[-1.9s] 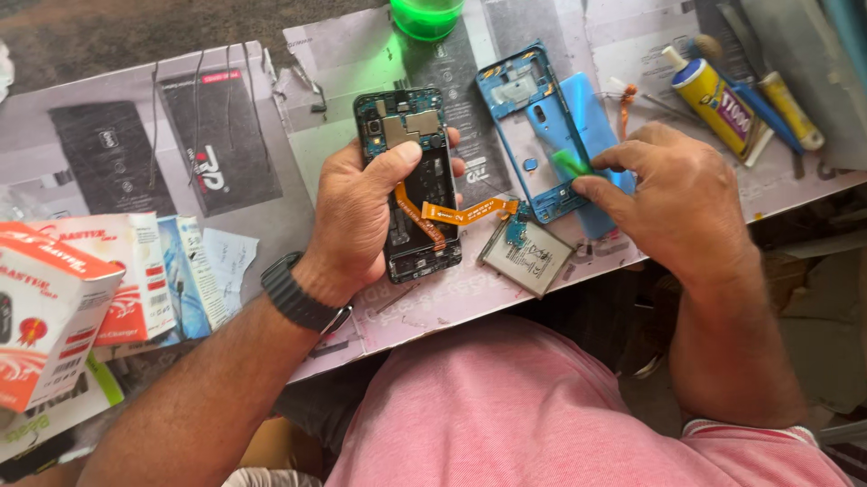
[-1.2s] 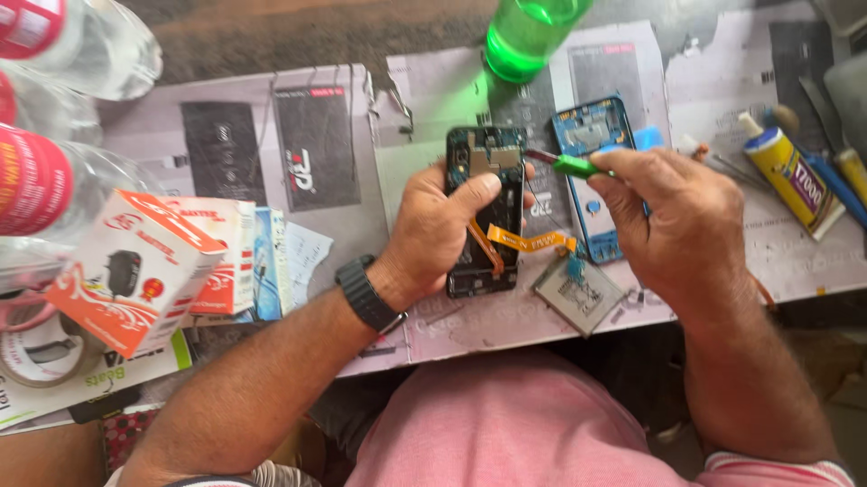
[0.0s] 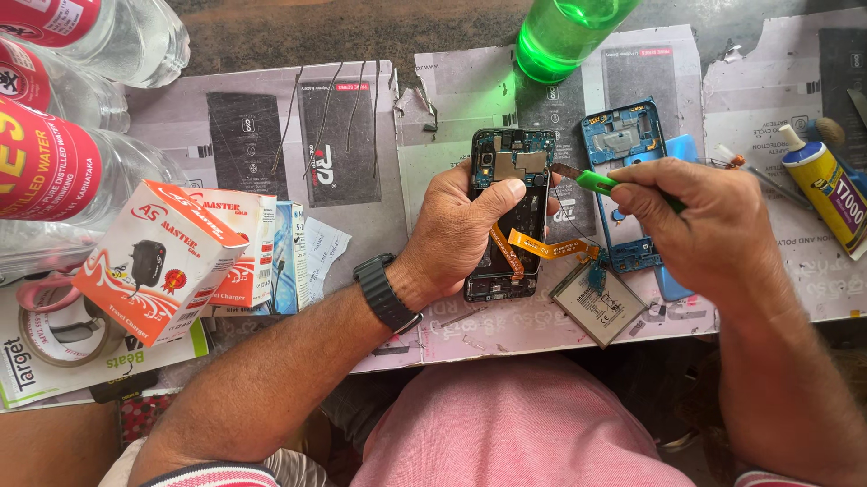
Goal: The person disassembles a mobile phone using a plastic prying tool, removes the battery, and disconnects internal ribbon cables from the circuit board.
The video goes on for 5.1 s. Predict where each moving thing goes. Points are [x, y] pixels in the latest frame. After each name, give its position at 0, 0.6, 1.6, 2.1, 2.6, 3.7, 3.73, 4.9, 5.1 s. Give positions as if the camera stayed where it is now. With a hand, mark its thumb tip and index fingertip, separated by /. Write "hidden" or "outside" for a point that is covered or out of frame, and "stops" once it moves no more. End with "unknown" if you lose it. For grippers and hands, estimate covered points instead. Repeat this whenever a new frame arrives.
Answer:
green utility knife: [616, 188] [681, 155] [681, 184] [681, 184] [681, 184] [641, 191] [640, 190] [611, 191] [615, 187]
orange ribbon cable marked 2 with small board: [551, 250] [551, 250] [565, 238] [583, 206] [564, 243] [560, 220] stops
left hand: [519, 185]/[541, 172] [510, 179]/[532, 161] [494, 158]/[524, 156] [491, 156]/[536, 164] [507, 190]/[535, 155] [511, 186]/[540, 159] [511, 187]/[542, 159] [513, 183]/[536, 159] [511, 182]/[535, 155]
right hand: [616, 190]/[616, 168] [683, 166]/[698, 160] [594, 254]/[605, 240] [594, 246]/[600, 215] [582, 264]/[580, 227] [641, 211]/[660, 182] [641, 211]/[659, 182] [637, 212]/[626, 204] [645, 207]/[631, 199]

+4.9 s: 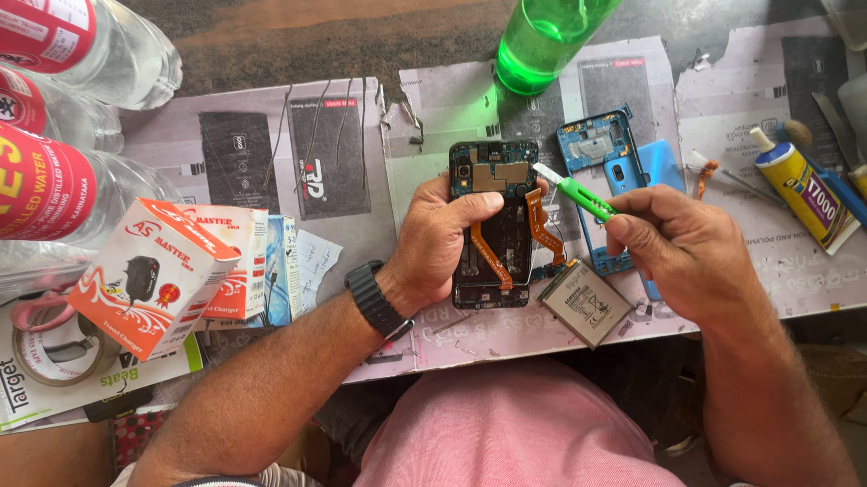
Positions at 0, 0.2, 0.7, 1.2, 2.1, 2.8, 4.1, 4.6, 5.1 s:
green utility knife: [592, 203] [596, 200] [570, 190] [594, 194] [624, 205] [595, 217] [615, 209] [645, 172] [572, 128]
right hand: [617, 223]/[607, 215] [624, 218]/[612, 211] [552, 230]/[557, 202] [562, 230]/[579, 193] [618, 219]/[625, 198] [563, 241]/[583, 211] [613, 217]/[625, 190] [641, 191]/[646, 186] [538, 180]/[554, 155]

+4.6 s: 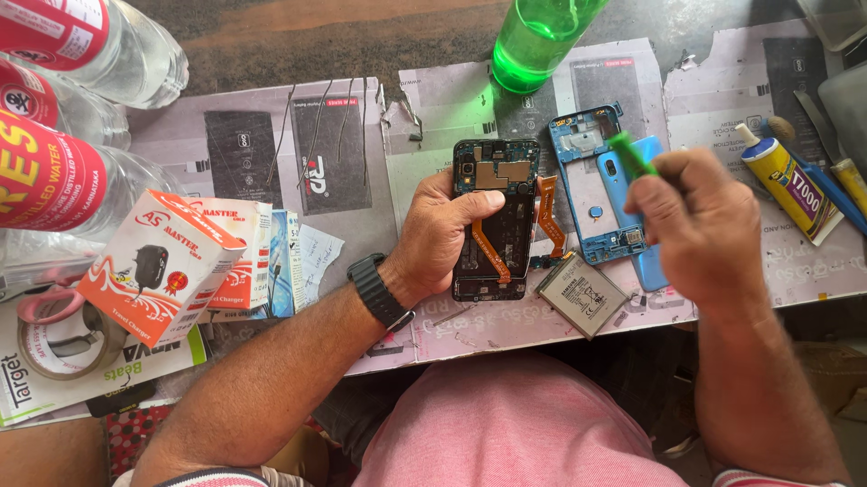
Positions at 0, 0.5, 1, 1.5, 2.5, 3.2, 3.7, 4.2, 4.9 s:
green utility knife: [633, 160] [566, 117] [569, 112] [571, 111] [601, 193] stops
orange ribbon cable marked 2 with small board: [549, 223] [549, 223] [549, 223] [549, 223] [549, 223] [533, 216] [533, 215] [570, 190] [606, 218]
left hand: [495, 199]/[512, 177] [500, 200]/[513, 180] [500, 202]/[513, 180] [502, 203]/[512, 182] [492, 192]/[512, 167] [493, 196]/[510, 172] [493, 194]/[509, 171] [489, 189]/[506, 166] [488, 188]/[502, 163]
right hand: [630, 183]/[635, 179] [533, 173]/[547, 149] [543, 166]/[548, 143] [536, 167]/[541, 143] [572, 246]/[586, 222] [532, 218]/[537, 175] [536, 227]/[536, 174] [572, 204]/[578, 161] [613, 238]/[611, 226]

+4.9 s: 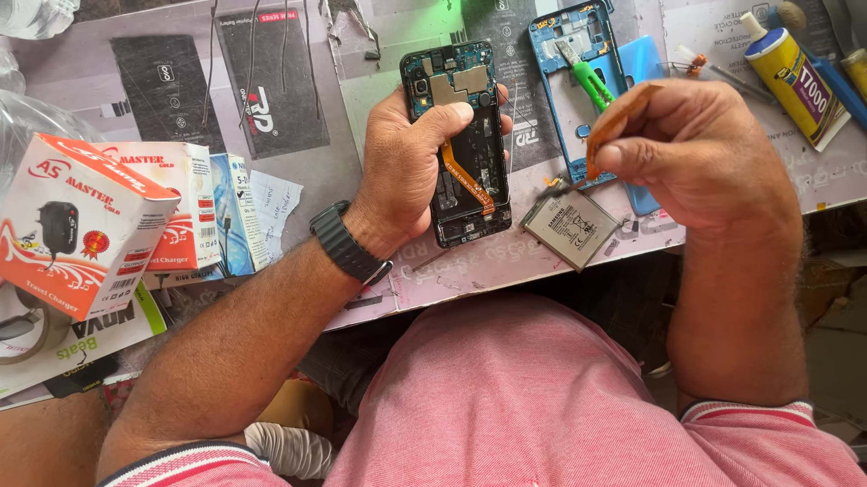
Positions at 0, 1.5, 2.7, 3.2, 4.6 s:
orange ribbon cable marked 2 with small board: [606, 127] [466, 176] [457, 165] [438, 159] [441, 152]
orange ribbon cable marked 1: [463, 177] [459, 171] [458, 170] [457, 167] [448, 152]
left hand: [462, 108]/[478, 77] [408, 70]/[483, 80] [402, 70]/[491, 84] [396, 58]/[485, 74] [369, 50]/[469, 54]
right hand: [610, 159]/[608, 146] [497, 186]/[498, 167] [513, 175]/[536, 137] [487, 172]/[513, 163] [492, 232]/[517, 185]

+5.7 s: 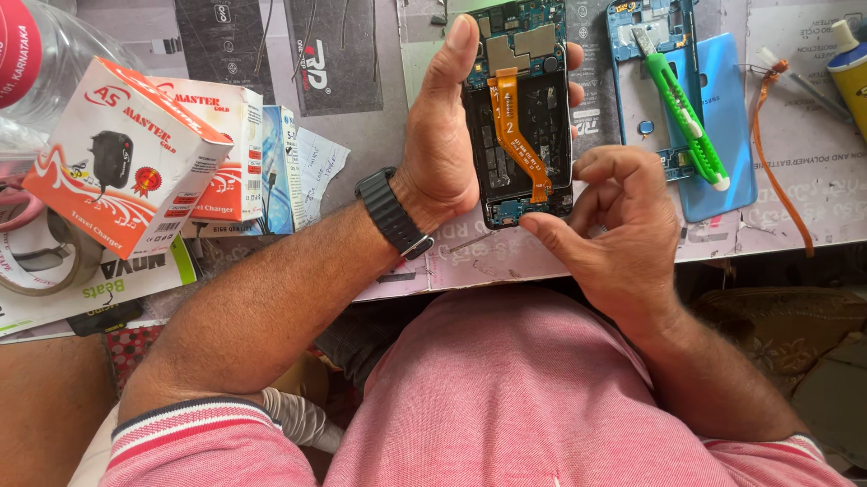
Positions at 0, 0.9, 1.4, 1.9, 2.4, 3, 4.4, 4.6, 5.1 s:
opened black phone body: [518, 112] [523, 119] [517, 116] [520, 117] [527, 127] [522, 130] [529, 116] [529, 118] [518, 122]
orange ribbon cable marked 2 with small board: [515, 139] [518, 138] [530, 132] [524, 140] [526, 148] [522, 146] [602, 118] [595, 123] [575, 127]
orange ribbon cable marked 1: [504, 139] [507, 145] [506, 141] [508, 142] [510, 151] [504, 149] [520, 144] [525, 147] [509, 144]
left hand: [449, 30]/[547, 47] [457, 39]/[548, 43] [453, 38]/[543, 43] [459, 34]/[550, 47] [476, 49]/[558, 63] [475, 47]/[557, 57] [478, 29]/[563, 54] [482, 27]/[567, 54] [477, 28]/[557, 48]
right hand: [531, 219]/[589, 173] [536, 213]/[576, 168] [546, 222]/[580, 176] [547, 220]/[558, 187] [544, 198]/[561, 148] [529, 198]/[551, 166] [633, 141]/[637, 113] [625, 141]/[638, 113] [546, 201]/[545, 170]

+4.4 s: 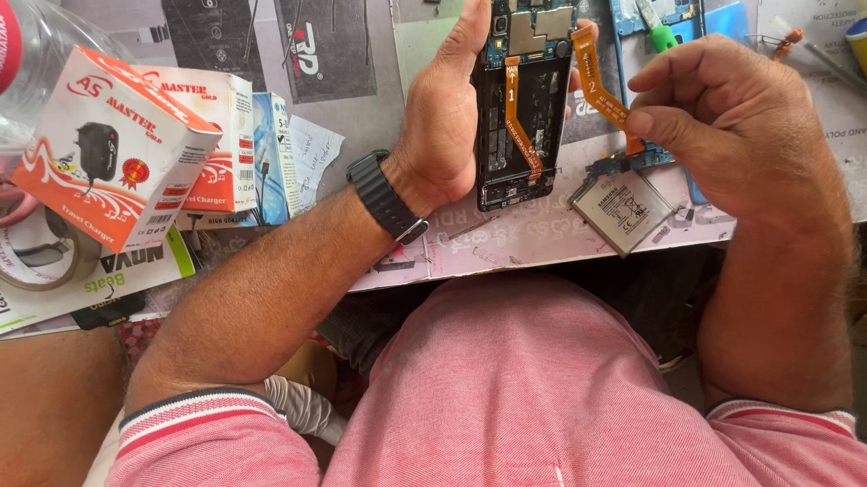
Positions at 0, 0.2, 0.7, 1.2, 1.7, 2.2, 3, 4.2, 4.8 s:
opened black phone body: [524, 97] [524, 100] [514, 104] [508, 104] [512, 104] [512, 104] [512, 101] stops
green utility knife: [664, 39] [664, 39] [664, 39] [678, 81] [633, 193] [605, 215] [605, 212] [725, 91] [725, 91]
orange ribbon cable marked 2 with small board: [601, 97] [593, 103] [567, 107] stops
orange ribbon cable marked 1: [516, 127] [521, 130] [506, 128] [513, 142] [515, 140] [514, 139] [514, 137] [503, 123] [528, 99]
left hand: [468, 8]/[558, 31] [472, 7]/[563, 31] [468, 8]/[552, 25] [503, 87]/[535, 10] [505, 82]/[528, 16] [504, 84]/[525, 12] [503, 79]/[524, 12] [501, 42]/[523, 12] outside/[547, 20]
right hand: [636, 120]/[639, 91] [627, 120]/[640, 90] [545, 186]/[543, 154] [686, 109]/[716, 83] [639, 220]/[650, 182] [617, 239]/[614, 206] [621, 227]/[611, 205] [525, 170]/[540, 143] [555, 148]/[569, 124]

